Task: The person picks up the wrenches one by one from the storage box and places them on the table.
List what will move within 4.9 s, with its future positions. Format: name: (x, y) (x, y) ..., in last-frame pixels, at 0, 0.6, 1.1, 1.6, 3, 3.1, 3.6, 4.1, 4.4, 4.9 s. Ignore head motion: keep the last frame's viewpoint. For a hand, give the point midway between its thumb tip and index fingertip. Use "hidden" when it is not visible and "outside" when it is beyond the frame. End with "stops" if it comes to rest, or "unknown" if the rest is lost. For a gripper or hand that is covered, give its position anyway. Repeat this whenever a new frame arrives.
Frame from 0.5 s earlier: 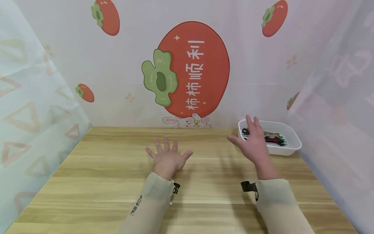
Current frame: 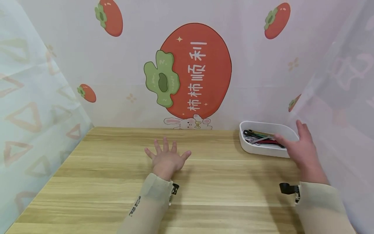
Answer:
white plastic storage box: (269, 139) (269, 139) (269, 139) (271, 139) (261, 142) (259, 142) (251, 145) (239, 148) (232, 150) (222, 154)
silver wrench: (261, 139) (261, 139) (261, 139) (261, 139) (249, 143) (248, 144) (240, 147) (229, 150) (223, 152) (211, 156)
red wrench: (266, 142) (266, 142) (266, 142) (266, 141) (256, 145) (254, 145) (245, 148) (234, 151) (227, 153) (215, 156)
black wrench: (256, 135) (256, 135) (256, 135) (256, 135) (250, 139) (249, 140) (241, 143) (231, 146) (224, 148) (214, 152)
right hand: (290, 127) (307, 138) (299, 140) (294, 144) (288, 148) (287, 149) (276, 151) (265, 153) (260, 155) (249, 158)

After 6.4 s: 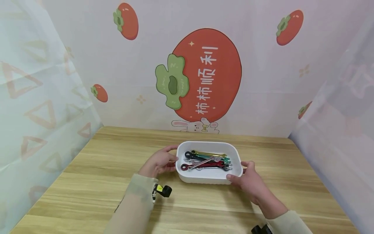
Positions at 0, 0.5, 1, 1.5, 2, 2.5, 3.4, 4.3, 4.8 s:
left hand: (179, 153) (177, 154) (178, 154) (177, 154) (176, 152) (189, 138) (204, 157) (203, 161) (202, 155)

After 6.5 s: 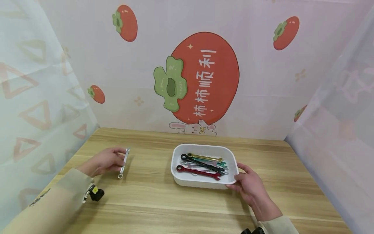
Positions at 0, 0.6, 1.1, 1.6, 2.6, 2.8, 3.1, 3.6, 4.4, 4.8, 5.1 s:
silver wrench: (124, 163) (97, 173) (83, 173) stops
red wrench: (199, 172) (199, 172) (199, 172) (199, 172) (199, 172) (199, 172) (199, 172) (199, 172) (200, 171) (200, 171) (198, 164)
left hand: (125, 159) (96, 169) (83, 172) (80, 168) (188, 157) (197, 163) (203, 167) (202, 170) (202, 165) stops

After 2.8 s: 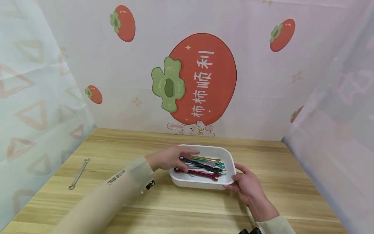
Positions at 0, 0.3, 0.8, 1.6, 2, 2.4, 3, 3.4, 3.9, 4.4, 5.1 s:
red wrench: (197, 174) (197, 174) (197, 174) (198, 171) (198, 171) (196, 164) (185, 146) (178, 145) (160, 147) (135, 159) (117, 171)
left hand: (194, 163) (200, 167) (200, 170) (200, 165) (200, 165) (200, 163) (188, 145) (180, 141) (162, 143) (135, 154) (117, 167)

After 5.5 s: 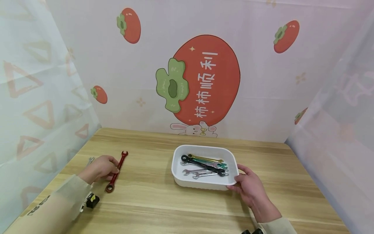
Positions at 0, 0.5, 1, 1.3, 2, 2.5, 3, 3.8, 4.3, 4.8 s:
red wrench: (117, 171) (115, 172) (116, 173) (109, 174) (89, 174) (85, 173) (90, 173) stops
left hand: (117, 170) (113, 173) (115, 159) (105, 160) (84, 160) (81, 160) (109, 154) (190, 144) (204, 145) (208, 154)

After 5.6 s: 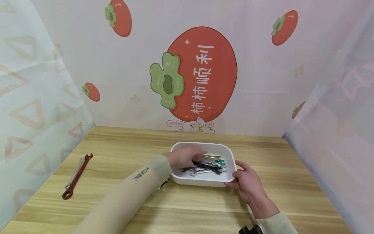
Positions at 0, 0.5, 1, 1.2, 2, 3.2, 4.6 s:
black wrench: (200, 164) (199, 164) (199, 162) (199, 163) (192, 149) (142, 158) (127, 173)
left hand: (201, 161) (201, 161) (204, 163) (204, 162) (196, 144) (143, 152) (123, 156)

